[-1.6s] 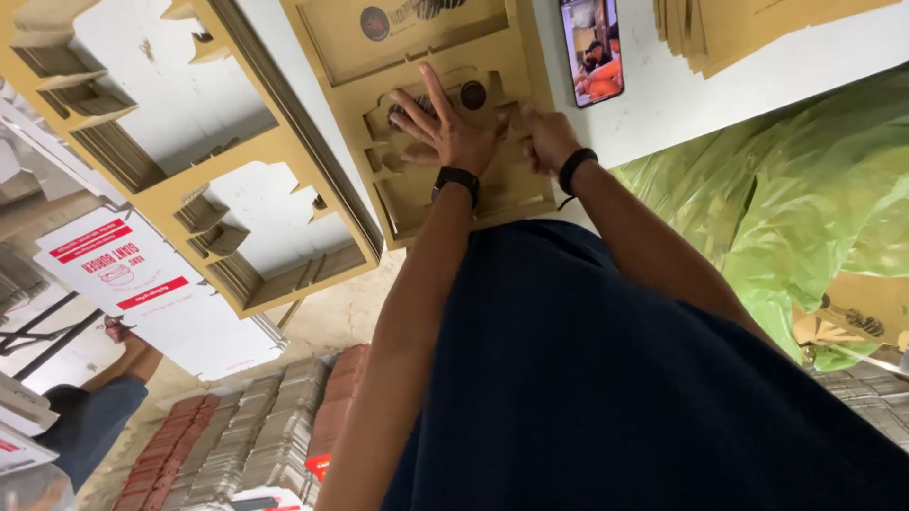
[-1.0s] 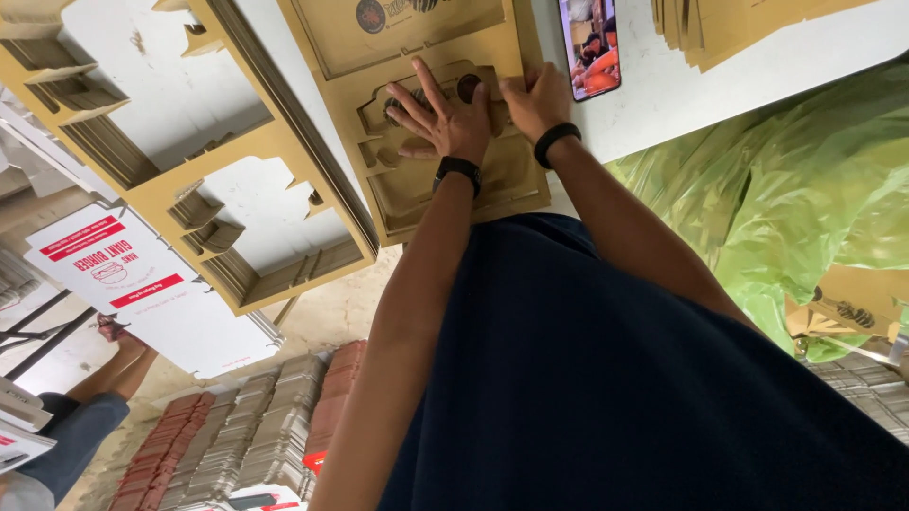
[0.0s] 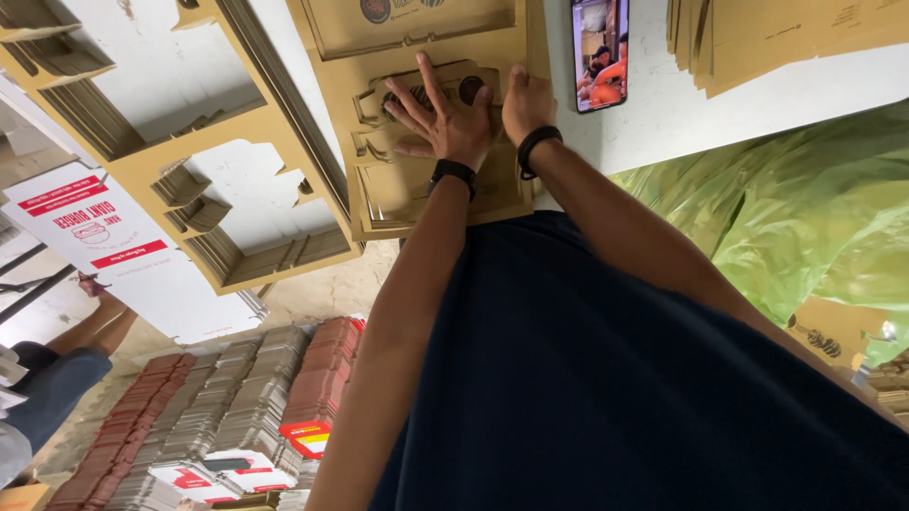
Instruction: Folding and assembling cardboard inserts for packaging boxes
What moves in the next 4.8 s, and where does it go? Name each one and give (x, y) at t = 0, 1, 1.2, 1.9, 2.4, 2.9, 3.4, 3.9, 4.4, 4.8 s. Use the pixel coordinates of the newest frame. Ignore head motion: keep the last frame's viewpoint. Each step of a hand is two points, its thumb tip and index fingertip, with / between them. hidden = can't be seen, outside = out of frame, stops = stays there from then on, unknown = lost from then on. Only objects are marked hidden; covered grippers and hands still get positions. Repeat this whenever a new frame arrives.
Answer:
brown cardboard frames with two cut-out windows: (426, 54) (426, 55) (418, 57) (425, 60) (452, 54) (377, 223) (142, 293) (18, 285) (9, 250) (148, 170)
left hand: (489, 93)/(417, 56) (480, 104)/(416, 72) (418, 107)/(355, 69) (356, 97)/(320, 35) (362, 74)/(330, 64) (274, 306)/(249, 280) (57, 357)/outside outside outside (117, 213)/(65, 184)
right hand: (521, 70)/(522, 102) (527, 67)/(530, 86) (516, 73)/(519, 91) (535, 87)/(527, 104) (563, 86)/(566, 85) (487, 169)/(600, 47) (292, 232)/(285, 198) (177, 234)/(115, 190) (171, 213)/(114, 183) (230, 169)/(218, 121)

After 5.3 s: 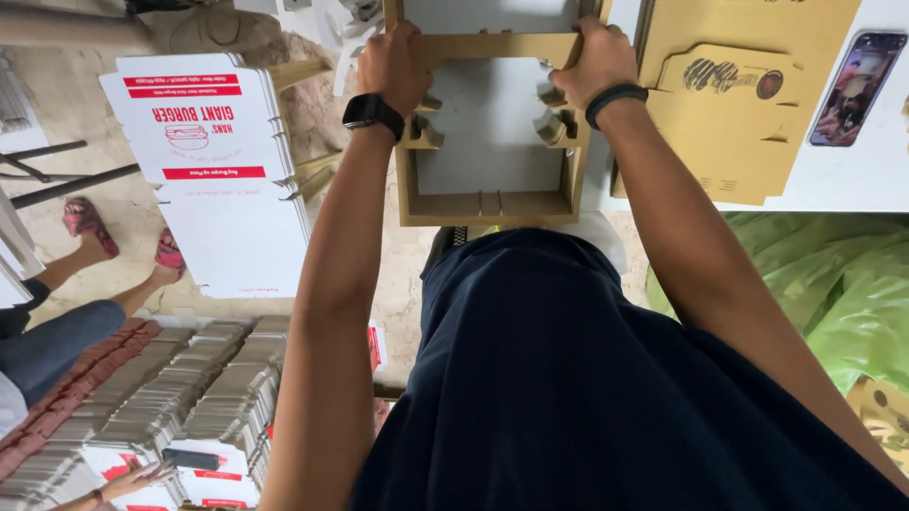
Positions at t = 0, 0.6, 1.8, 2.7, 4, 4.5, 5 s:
brown cardboard frames with two cut-out windows: (497, 45) (506, 40) (520, 46) stops
stack of die-cut brown box blanks: (720, 121) (720, 121) (694, 127) (905, 90) hidden hidden outside
left hand: (418, 74)/(417, 35) (445, 82)/outside (643, 164)/(611, 146) (815, 122)/(801, 106) (651, 149)/(631, 129) (653, 175)/(613, 155) (650, 175)/(617, 161)
right hand: (557, 71)/(575, 27) (575, 87)/(621, 20) (743, 175)/(759, 155) outside unknown

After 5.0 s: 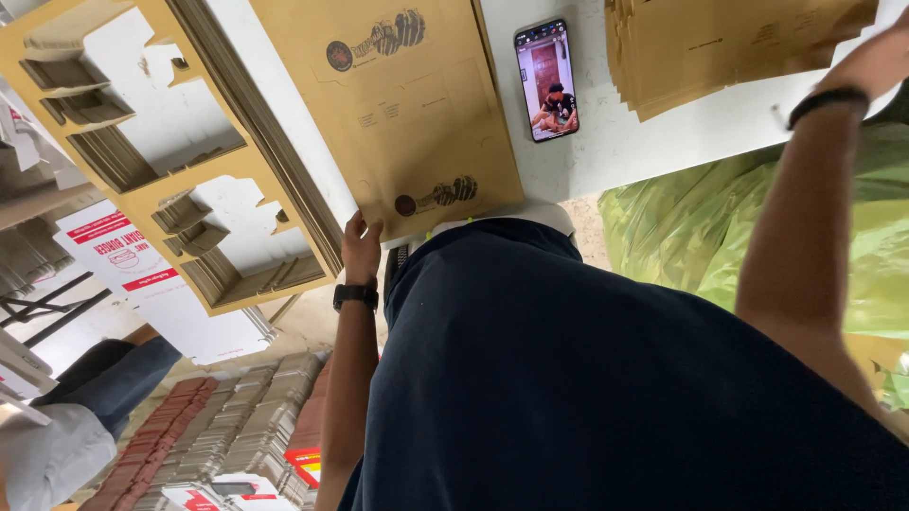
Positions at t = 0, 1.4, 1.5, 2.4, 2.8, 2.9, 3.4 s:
long printed brown cardboard sheet: (391, 68) (391, 68) (391, 68) (391, 92) (390, 89) (387, 89) (397, 83)
left hand: (378, 221)/(365, 211) (373, 214)/(353, 208) (373, 214)/(352, 207) (377, 226)/(366, 210) (363, 223)/(364, 209) (371, 228)/(363, 208) (396, 239)/(377, 215)
right hand: outside (613, 165)/(629, 159) (550, 189)/(573, 167) (500, 201)/(528, 176) (522, 186)/(535, 171) (522, 188)/(536, 167) (515, 205)/(527, 176)

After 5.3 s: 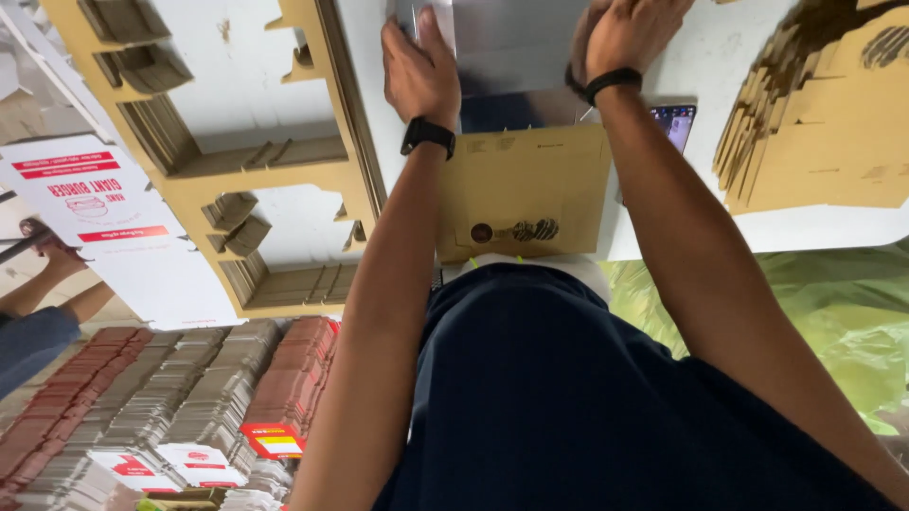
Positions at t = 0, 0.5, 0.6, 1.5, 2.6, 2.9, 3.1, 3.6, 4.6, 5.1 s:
stack of short brown sheets with silver backs: (523, 43) (539, 22) (546, 81) (519, 172) (512, 191) (520, 192) (518, 194) (516, 182) stops
loose die-cut brown box blank: hidden hidden hidden hidden hidden hidden (872, 94) (866, 118) (857, 110) (847, 134)
left hand: (424, 20)/(405, 28) (415, 43)/(409, 36) (396, 130)/(394, 99) (445, 235)/(427, 205) (457, 242)/(422, 202) stops
right hand: outside (673, 4)/(643, 13) (703, 83)/(699, 72) (569, 210)/(622, 191) unknown

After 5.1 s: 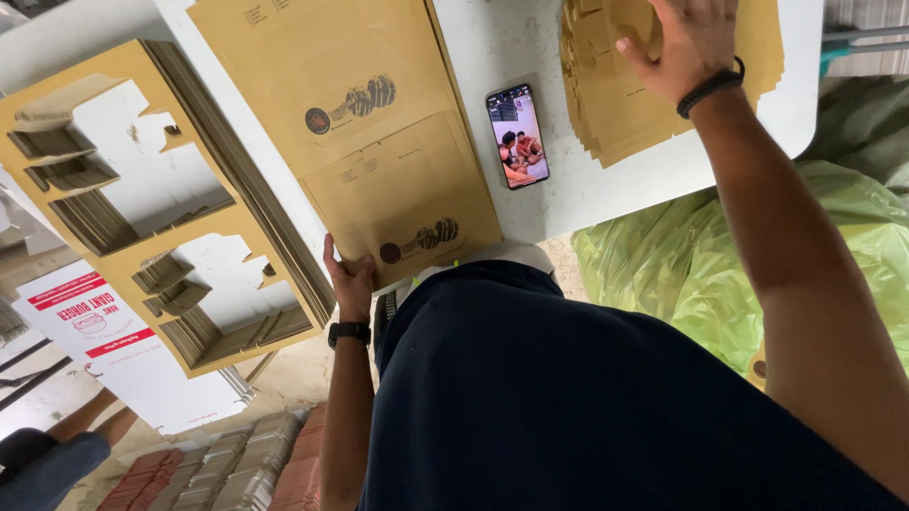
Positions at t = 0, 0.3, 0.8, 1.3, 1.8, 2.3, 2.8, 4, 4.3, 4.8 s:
left hand: (369, 258)/(327, 236) (370, 257)/(329, 236) (394, 290)/(325, 236) (384, 286)/(340, 247) (363, 268)/(349, 251) (384, 287)/(344, 248) (365, 255)/(356, 249) (379, 244)/(359, 255) (377, 246)/(356, 254) (347, 212)/(336, 228)

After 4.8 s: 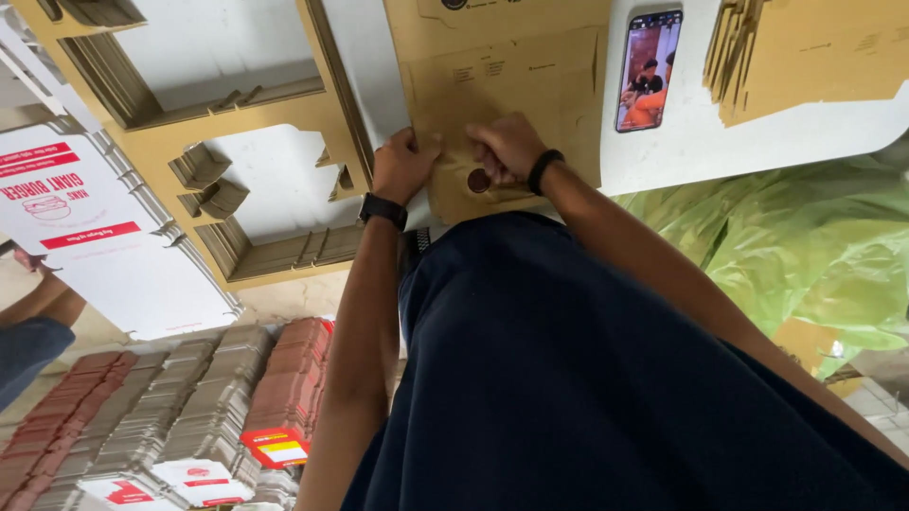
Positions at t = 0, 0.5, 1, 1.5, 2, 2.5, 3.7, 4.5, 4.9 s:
left hand: (443, 134)/(421, 150) (432, 111)/(411, 128) (428, 110)/(410, 120) (429, 129)/(419, 125) (424, 149)/(411, 149) (438, 145)/(414, 149) (439, 152)/(423, 157) (438, 149)/(421, 147) (437, 143)/(420, 147)
right hand: (465, 130)/(477, 160) (449, 121)/(458, 151) (434, 134)/(451, 149) (442, 128)/(454, 144) (454, 147)/(465, 172) (429, 156)/(464, 180) (461, 169)/(468, 179) (466, 155)/(468, 172) (459, 167)/(468, 167)

